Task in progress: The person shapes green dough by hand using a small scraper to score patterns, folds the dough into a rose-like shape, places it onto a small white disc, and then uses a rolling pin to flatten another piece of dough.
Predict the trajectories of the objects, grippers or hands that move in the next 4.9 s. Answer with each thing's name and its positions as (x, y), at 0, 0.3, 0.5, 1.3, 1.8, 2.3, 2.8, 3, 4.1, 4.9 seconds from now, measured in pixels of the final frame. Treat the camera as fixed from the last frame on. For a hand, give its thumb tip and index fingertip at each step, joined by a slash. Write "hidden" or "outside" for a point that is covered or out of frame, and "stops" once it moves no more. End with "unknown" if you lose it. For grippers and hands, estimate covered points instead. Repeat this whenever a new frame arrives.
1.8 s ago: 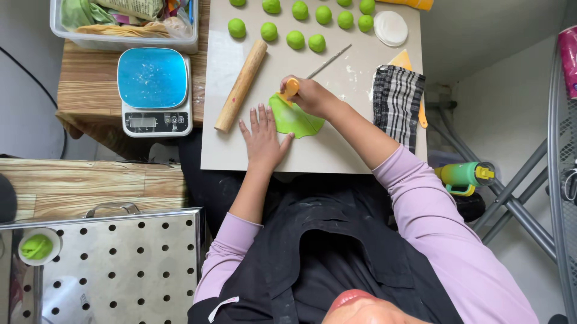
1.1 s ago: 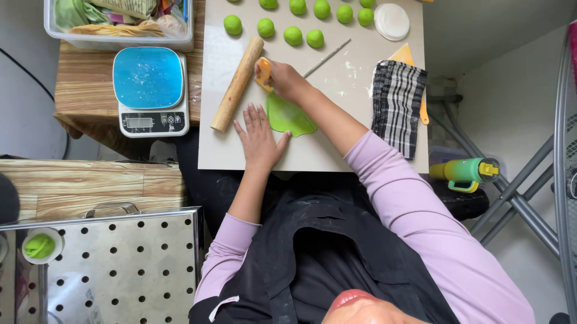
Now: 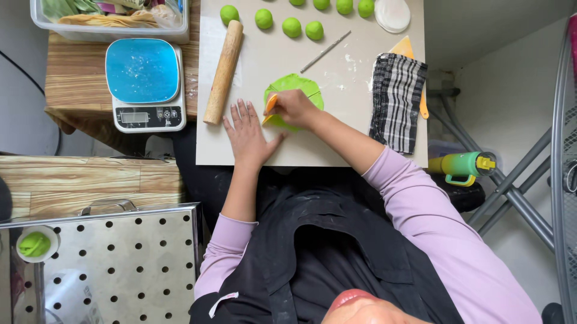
small orange plastic scraper: (270, 107) (261, 110) (308, 91) (301, 116) (318, 140) (358, 114) (463, 153) (464, 157) (418, 110) (412, 135)
black and white checked cloth: (397, 102) (397, 102) (397, 102) (397, 102) (397, 102) (397, 102) (397, 102) (404, 97) (414, 79) (407, 93)
left hand: (286, 136)/(249, 105) (279, 142)/(230, 101) (271, 141)/(230, 100) (277, 137)/(238, 100) (282, 137)/(242, 101) (286, 134)/(250, 102) (392, 157)/(410, 133) (402, 138)/(408, 132) (421, 102)/(421, 95) (391, 151)/(395, 132)
right hand: (267, 111)/(269, 113) (260, 117)/(259, 117) (298, 101)/(302, 82) (292, 121)/(297, 111) (308, 145)/(313, 137) (345, 113)/(355, 112) (453, 143)/(455, 147) (457, 150)/(458, 154) (405, 113)/(415, 112) (404, 133)/(407, 136)

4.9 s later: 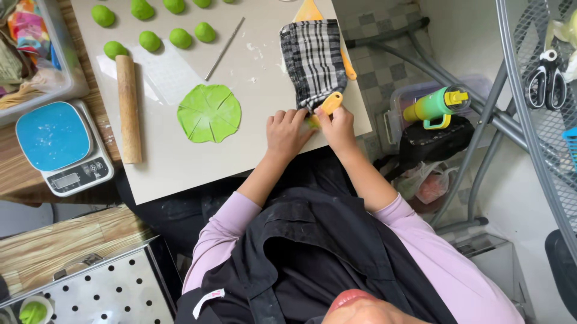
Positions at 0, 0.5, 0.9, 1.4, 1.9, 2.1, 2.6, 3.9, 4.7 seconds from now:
small orange plastic scraper: (325, 108) (311, 126) (335, 113) (313, 81) stops
black and white checked cloth: (313, 63) (311, 77) stops
left hand: (313, 130)/(305, 112) (283, 136)/(282, 126) (257, 127)/(259, 127) (266, 133)/(261, 127) (237, 131)/(231, 112) (236, 134)/(233, 116) (223, 134)/(229, 127) (208, 132)/(194, 119) (180, 136)/(173, 126)
right hand: (316, 110)/(324, 109) (303, 122)/(305, 124) (327, 110)/(329, 111) (306, 86)/(298, 80) (241, 144)/(239, 135) (234, 139)/(230, 138) (223, 142)/(222, 135) (200, 116)/(194, 111) (219, 139)/(221, 135)

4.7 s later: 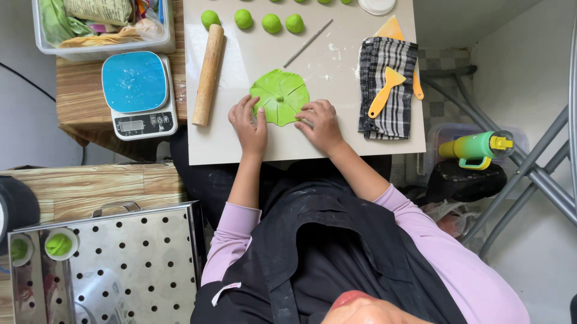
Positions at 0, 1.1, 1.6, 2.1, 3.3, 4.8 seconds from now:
left hand: (261, 110)/(258, 99) (285, 119)/(281, 116) (289, 114)/(282, 111) (272, 100)/(272, 96) (271, 101)/(274, 100) (250, 86)/(248, 77)
right hand: (295, 122)/(298, 118) (286, 96)/(286, 97) (284, 108)/(284, 105) (289, 98)/(288, 100) (291, 90)/(287, 93) (277, 69)/(275, 64)

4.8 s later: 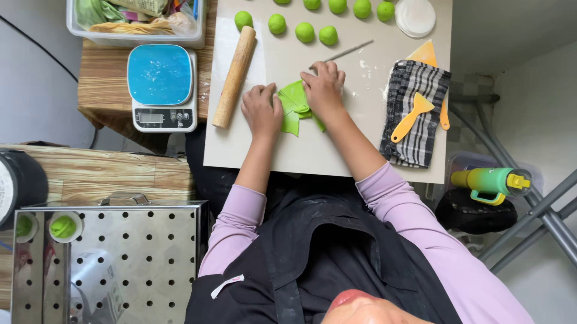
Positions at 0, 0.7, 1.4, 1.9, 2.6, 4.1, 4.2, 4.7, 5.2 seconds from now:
left hand: (275, 97)/(274, 87) (287, 98)/(287, 97) (294, 109)/(295, 104) (298, 112)/(296, 104) (300, 113)/(299, 106) (302, 114)/(299, 103) (302, 115)/(298, 103) (302, 115)/(298, 104) (294, 109)/(294, 101)
right hand: (304, 82)/(302, 77) (307, 88)/(307, 90) (307, 92)/(308, 92) (305, 100)/(307, 93) (305, 98)/(307, 98) (309, 99)/(311, 100) (309, 99)/(310, 101) (310, 108)/(310, 108) (329, 95)/(330, 91)

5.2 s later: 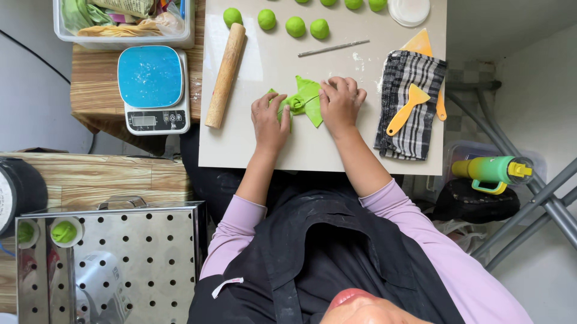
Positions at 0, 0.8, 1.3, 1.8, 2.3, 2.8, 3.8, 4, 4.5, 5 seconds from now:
left hand: (286, 107)/(285, 98) (272, 105)/(275, 95) (302, 120)/(297, 107) (321, 119)/(302, 122) (296, 117)/(294, 112) (293, 118)/(295, 113) (287, 117)/(291, 113) (286, 115)/(289, 109) (287, 115)/(286, 102) (285, 116)/(286, 100)
right hand: (320, 90)/(322, 87) (321, 97)/(325, 99) (320, 88)/(323, 93) (321, 83)/(319, 88) (313, 85)/(316, 85) (307, 89)/(309, 85) (299, 94)/(295, 89) (300, 92)/(294, 89) stops

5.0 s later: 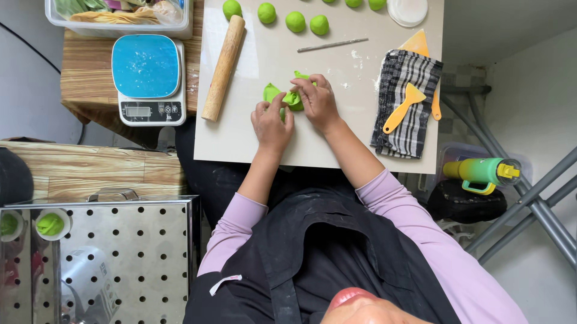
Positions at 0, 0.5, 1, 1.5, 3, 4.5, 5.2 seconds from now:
left hand: (285, 110)/(286, 94) (259, 99)/(258, 89) (272, 85)/(268, 88) (284, 93)/(274, 88) (290, 109)/(284, 89) (298, 110)/(291, 85) (290, 67)/(292, 58)
right hand: (300, 89)/(290, 81) (309, 79)/(303, 71) (297, 80)/(294, 75) (281, 81)/(284, 84) (294, 85)/(295, 81) (299, 81)/(302, 77) (321, 72)/(322, 71)

